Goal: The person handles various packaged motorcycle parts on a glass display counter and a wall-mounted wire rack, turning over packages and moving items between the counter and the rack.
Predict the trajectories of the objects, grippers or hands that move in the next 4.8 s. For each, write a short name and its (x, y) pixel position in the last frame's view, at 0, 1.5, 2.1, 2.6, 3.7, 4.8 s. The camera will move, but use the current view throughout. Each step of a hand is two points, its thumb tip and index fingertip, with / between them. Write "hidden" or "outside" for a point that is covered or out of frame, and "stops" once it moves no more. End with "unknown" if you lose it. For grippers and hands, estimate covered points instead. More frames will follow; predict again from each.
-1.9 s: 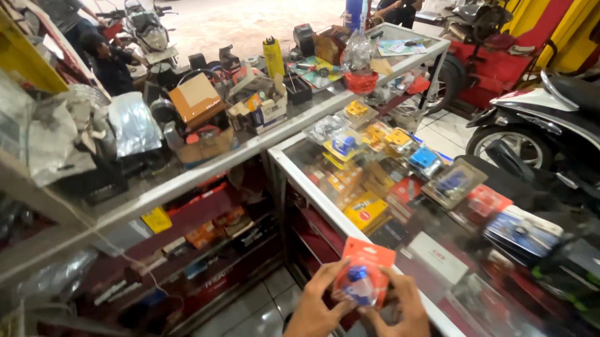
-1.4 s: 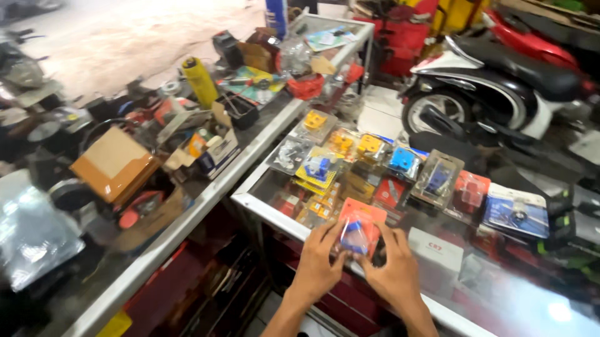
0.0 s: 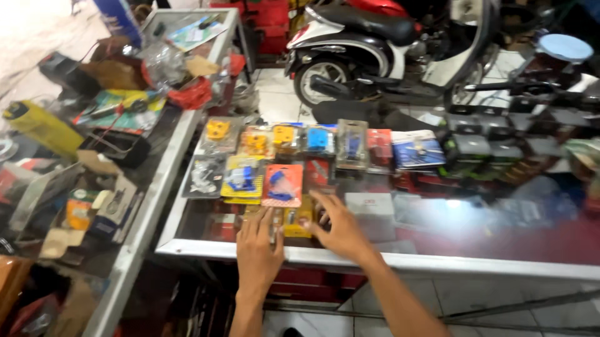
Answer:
left hand: (280, 229)/(270, 208) outside outside outside unknown
right hand: (308, 227)/(313, 193) outside outside outside unknown

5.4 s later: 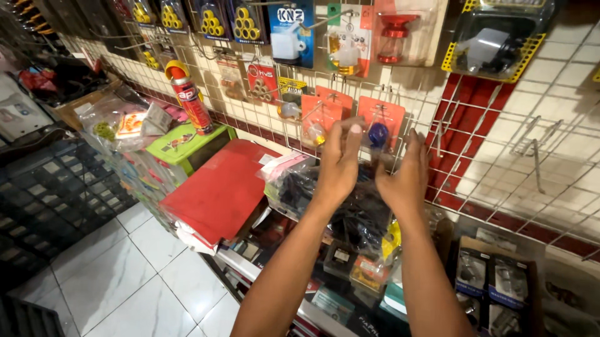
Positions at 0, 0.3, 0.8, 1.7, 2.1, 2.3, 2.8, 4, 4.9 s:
orange blister pack with blue fuel filter: (379, 127) (381, 122) (384, 121) (377, 164) (370, 187) (345, 228) (306, 327) outside hidden
left hand: (357, 128)/(362, 119) (365, 125)/(368, 123) (371, 127)/(371, 121) (375, 128)/(380, 133) (356, 170)/(361, 157) (347, 250)/(341, 217) outside unknown
right hand: (381, 159)/(414, 126) (366, 154)/(404, 125) (366, 143)/(388, 129) (371, 192)/(382, 166) (370, 225)/(379, 195) (355, 265)/(355, 237) outside/(311, 329) outside unknown

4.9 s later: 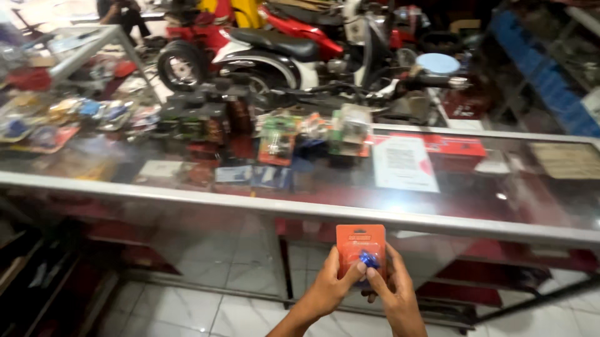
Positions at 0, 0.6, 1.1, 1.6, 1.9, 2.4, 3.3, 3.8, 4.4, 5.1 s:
orange blister pack with blue fuel filter: (361, 255) (196, 240) (49, 260) outside outside outside outside outside outside outside
left hand: (363, 263)/(359, 249) (211, 247)/(216, 236) (85, 267)/(93, 253) outside outside outside outside outside outside outside
right hand: (370, 271)/(378, 243) (227, 254)/(239, 226) (99, 272)/(114, 240) outside/(12, 235) outside outside/(9, 164) outside/(12, 133) (26, 147)/(51, 128) (36, 138)/(61, 112) (41, 141)/(66, 116)

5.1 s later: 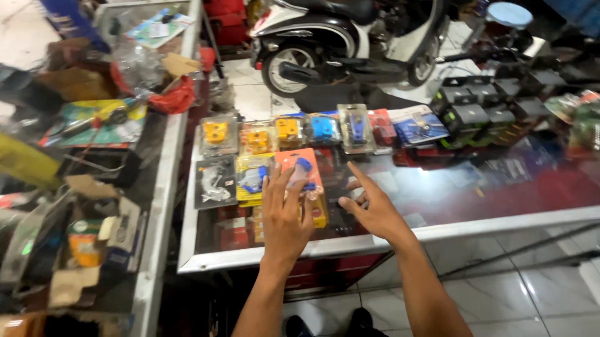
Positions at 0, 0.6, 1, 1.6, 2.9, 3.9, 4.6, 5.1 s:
left hand: (307, 195)/(305, 178) (433, 253)/(442, 236) (569, 313)/(594, 299) outside outside outside outside outside
right hand: (340, 203)/(350, 164) (447, 261)/(459, 233) (585, 326)/outside outside outside outside outside outside

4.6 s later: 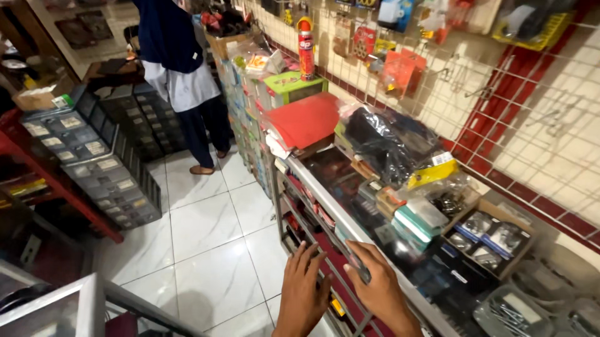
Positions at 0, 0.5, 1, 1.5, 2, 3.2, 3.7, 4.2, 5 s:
orange blister pack with gold fuel filter: (396, 74) (396, 74) (396, 74) (396, 74) (384, 86) (365, 96) (355, 94) (312, 143) (251, 231)
left hand: (329, 279)/(324, 255) (306, 217)/(302, 198) (319, 148)/(319, 130) (341, 62)/(345, 53) (353, 53)/(364, 51) (362, 53)/(366, 49) (353, 51)/(358, 45) (307, 121)/(309, 116) (249, 222)/(246, 215)
right hand: (348, 267)/(349, 243) (335, 195)/(338, 176) (343, 134)/(349, 118) (361, 89)/(385, 71) (358, 87)/(387, 65) (341, 82)/(359, 66) (336, 84)/(353, 67) (311, 131)/(318, 115) (259, 224)/(254, 217)

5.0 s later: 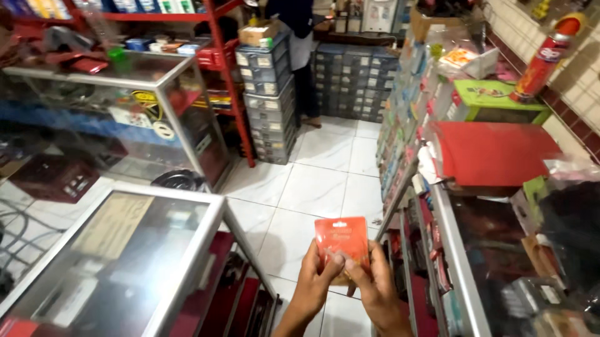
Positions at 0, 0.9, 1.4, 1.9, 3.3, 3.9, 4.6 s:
orange blister pack with gold fuel filter: (342, 249) outside outside hidden hidden hidden hidden
left hand: (339, 257)/(342, 242) outside outside unknown
right hand: (351, 261)/(350, 247) outside outside unknown

